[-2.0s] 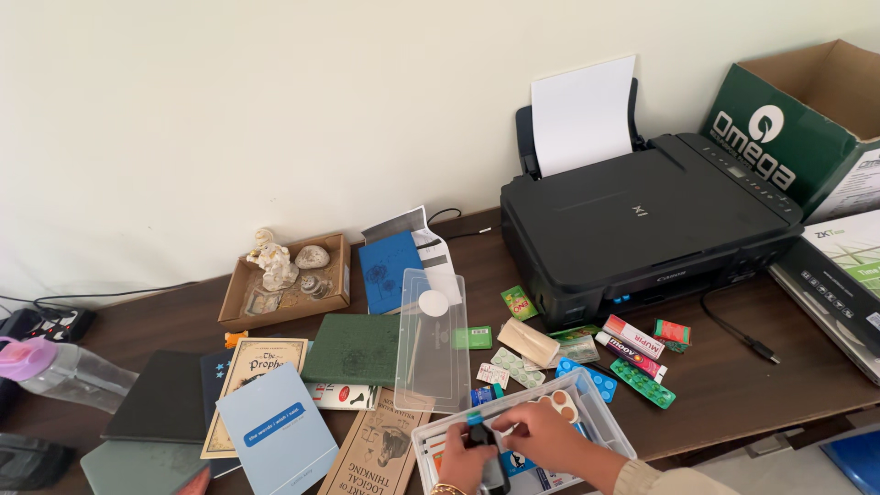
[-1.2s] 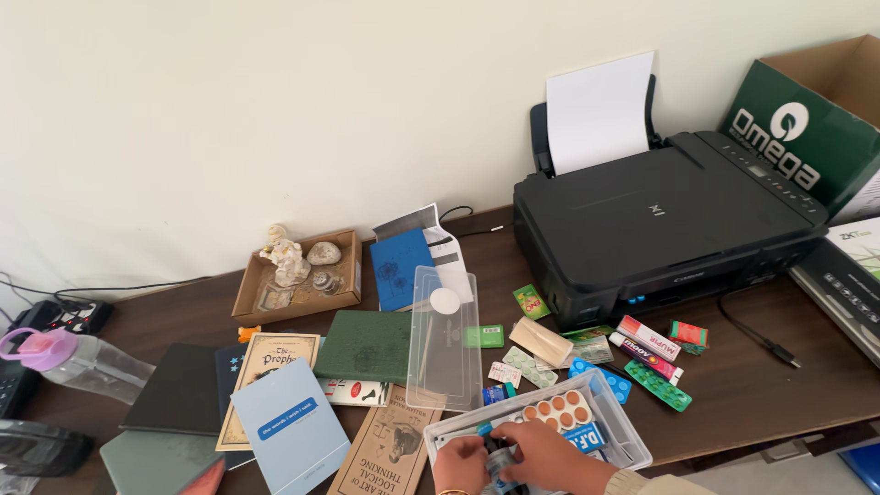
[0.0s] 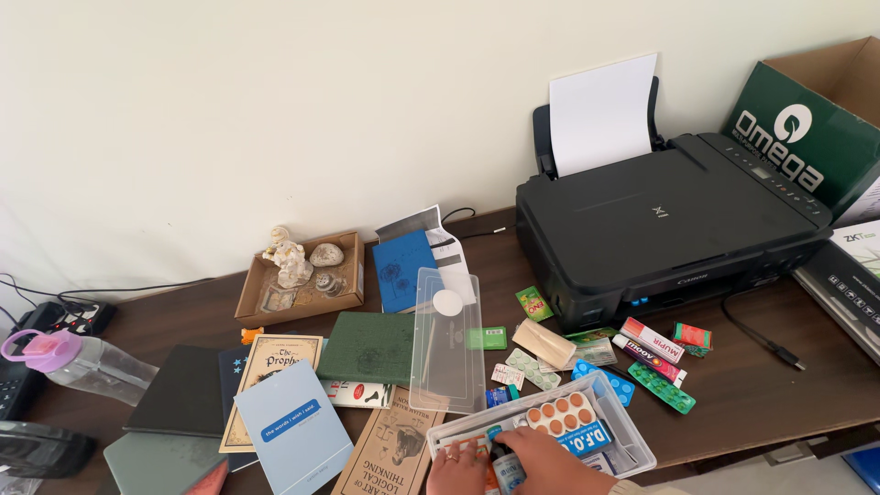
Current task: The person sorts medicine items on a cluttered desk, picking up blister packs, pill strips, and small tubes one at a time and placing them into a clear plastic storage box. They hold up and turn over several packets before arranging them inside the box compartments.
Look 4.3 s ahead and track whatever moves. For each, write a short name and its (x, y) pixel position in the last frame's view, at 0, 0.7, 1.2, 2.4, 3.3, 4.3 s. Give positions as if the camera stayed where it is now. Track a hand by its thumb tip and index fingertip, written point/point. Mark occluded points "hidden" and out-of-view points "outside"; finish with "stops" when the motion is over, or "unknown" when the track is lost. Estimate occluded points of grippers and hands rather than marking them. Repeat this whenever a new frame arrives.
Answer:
small dark bottle with blue cap: (506, 465) (504, 449) (502, 435) stops
blue D.F.O. Gel carton: (572, 443) (551, 445) (552, 432) stops
blister pack of round orange tablets: (560, 415) (551, 416) (546, 396) stops
small brown four-tablet blister pack: (507, 375) (507, 375) (527, 359) (514, 242) (513, 350) (558, 389)
left hand: (484, 464)/(484, 452) (528, 415)/(525, 419) (519, 361)/(520, 351) (505, 263)/(502, 247) (495, 374)/(495, 348) (545, 402)/(544, 391)
right hand: outside/(499, 442) (545, 410)/(543, 401) (533, 368)/(528, 355) (528, 269)/(524, 263) (516, 353)/(502, 332) (584, 379)/(560, 365)

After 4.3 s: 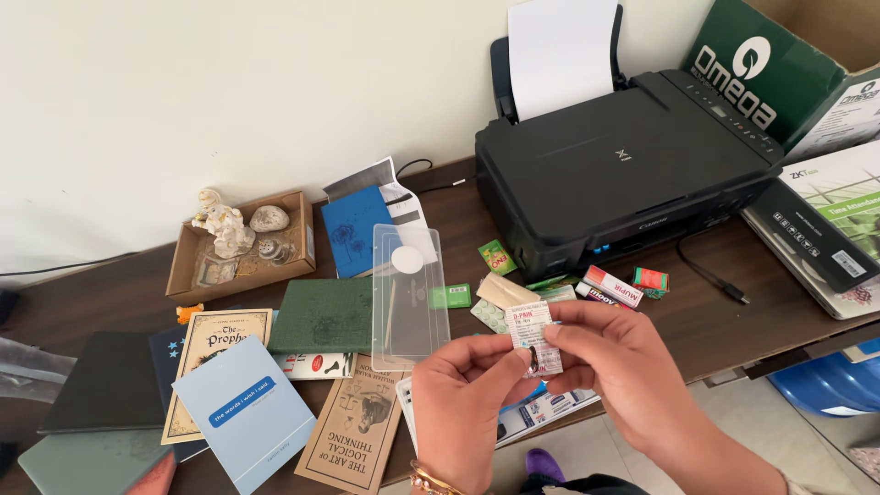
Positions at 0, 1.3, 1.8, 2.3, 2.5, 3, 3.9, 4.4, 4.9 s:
small brown four-tablet blister pack: (533, 340) (543, 358) (534, 343) (527, 381) (526, 376) (522, 404) (524, 416) hidden hidden
green Pudin Hara capsule strip: (621, 326) (621, 326) (621, 326) (621, 326) (621, 326) (621, 326) (621, 326) (610, 329) (610, 341)
left hand: (520, 354)/(519, 343) (529, 367)/(537, 354) (518, 368)/(527, 360) (504, 389)/(509, 382) (502, 382)/(505, 376) (501, 409)/(499, 399) (503, 413)/(506, 413) (552, 371)/(559, 369) (603, 355)/(595, 346)
right hand: (558, 327)/(533, 316) (556, 351)/(538, 342) (558, 332)/(540, 339) (544, 348)/(526, 350) (544, 361)/(534, 356) (537, 395)/(530, 384) (535, 406)/(548, 386) (609, 336)/(614, 333) (623, 351)/(645, 334)

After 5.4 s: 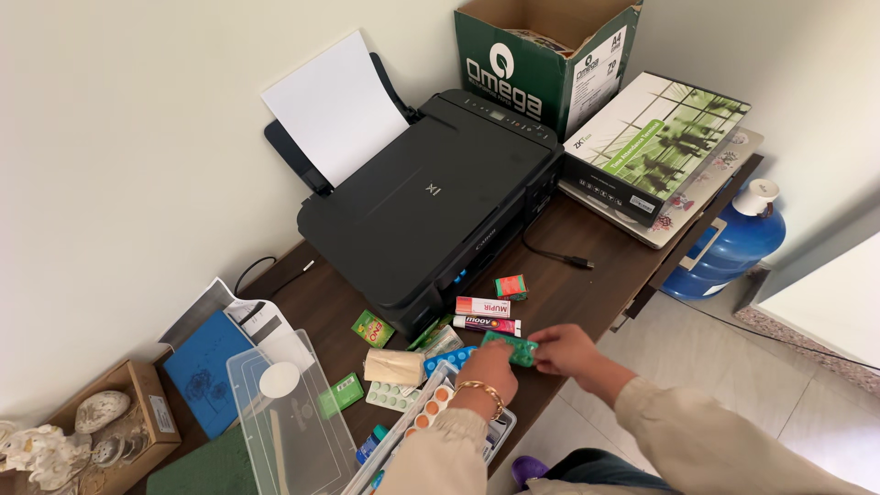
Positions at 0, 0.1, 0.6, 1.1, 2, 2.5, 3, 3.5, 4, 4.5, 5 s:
green Pudin Hara capsule strip: (512, 349) (513, 343) (458, 366) (374, 487) outside outside outside outside outside outside outside
left hand: (502, 369)/(510, 350) (495, 356)/(495, 336) (417, 382)/(424, 364) outside/(355, 460) (401, 477)/(390, 425) (424, 483)/(438, 455) outside/(415, 454) outside/(412, 474) outside/(450, 475) outside/(473, 493) outside/(462, 486)
right hand: (534, 351)/(528, 342) (545, 348)/(536, 338) (513, 340)/(493, 326) (473, 394)/(441, 372) (476, 419)/(454, 412) outside outside (462, 432)/(433, 422) (450, 457)/(430, 439) (456, 432)/(435, 444) (461, 457)/(438, 448)

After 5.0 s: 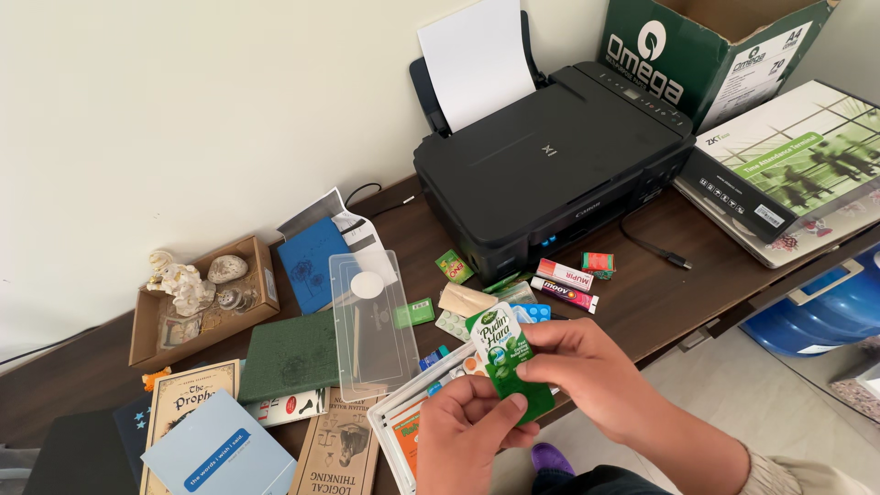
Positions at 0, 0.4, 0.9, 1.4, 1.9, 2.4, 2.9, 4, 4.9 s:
green Pudin Hara capsule strip: (510, 363) (503, 356) (503, 359) (503, 358) (501, 356) (505, 355) (506, 342) (484, 358) (489, 353)
left hand: (517, 397)/(516, 392) (505, 391)/(505, 388) (504, 393)/(505, 389) (502, 392)/(502, 390) (500, 392)/(504, 384) (501, 390)/(506, 381) (501, 384)/(476, 350) (457, 372)/(468, 366) (471, 364)/(461, 364)
right hand: (524, 363)/(504, 353) (529, 356)/(495, 347) (535, 348)/(498, 343) (523, 370)/(492, 350) (532, 359)/(498, 348) (534, 359)/(500, 350) (527, 352)/(500, 323) (534, 326)/(517, 331) (520, 342)/(514, 333)

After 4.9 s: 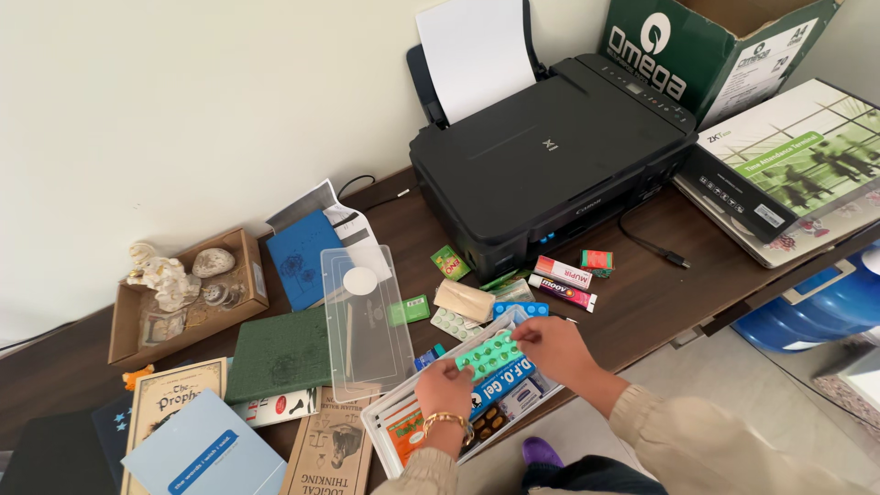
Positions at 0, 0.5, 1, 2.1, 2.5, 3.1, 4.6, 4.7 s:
left hand: (470, 367)/(460, 367) (475, 375)/(463, 378) (479, 377)/(465, 375) (444, 332)/(439, 306) (447, 326)/(447, 303) (427, 305)/(435, 298) (430, 337)/(428, 323) (431, 339)/(433, 323)
right hand: (521, 345)/(515, 336) (516, 361)/(509, 346) (521, 379)/(509, 346) (467, 315)/(456, 319) (478, 320)/(459, 308) (468, 314)/(457, 298) (464, 332)/(458, 304) (471, 340)/(459, 310)

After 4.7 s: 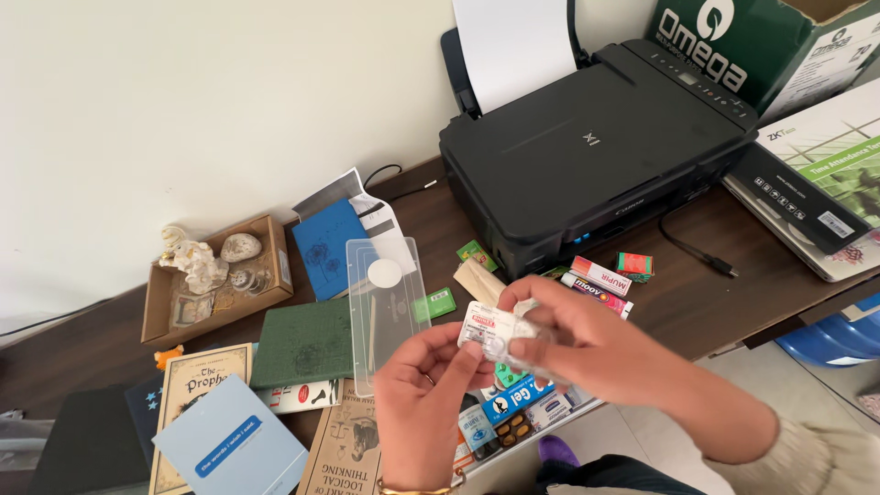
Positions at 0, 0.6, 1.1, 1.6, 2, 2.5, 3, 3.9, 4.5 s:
silver strip of pale green tablets: (510, 341) (521, 324) (527, 343) (528, 347) (530, 339) (496, 349) (497, 367) (527, 364) (526, 383)
left hand: (471, 345)/(471, 328) (491, 370)/(480, 353) (490, 385)/(479, 366) (490, 387)/(481, 375) (495, 386)/(442, 343) (476, 381)/(485, 356) (439, 378)/(467, 369) (468, 383)/(487, 360) (456, 394)/(483, 369)
right hand: (513, 350)/(499, 316) (515, 354)/(532, 276) (540, 355)/(540, 312) (562, 345)/(541, 316) (553, 349)/(550, 309) (515, 416)/(499, 385) (554, 345)/(536, 350) (512, 420)/(513, 397) (537, 395)/(542, 345)

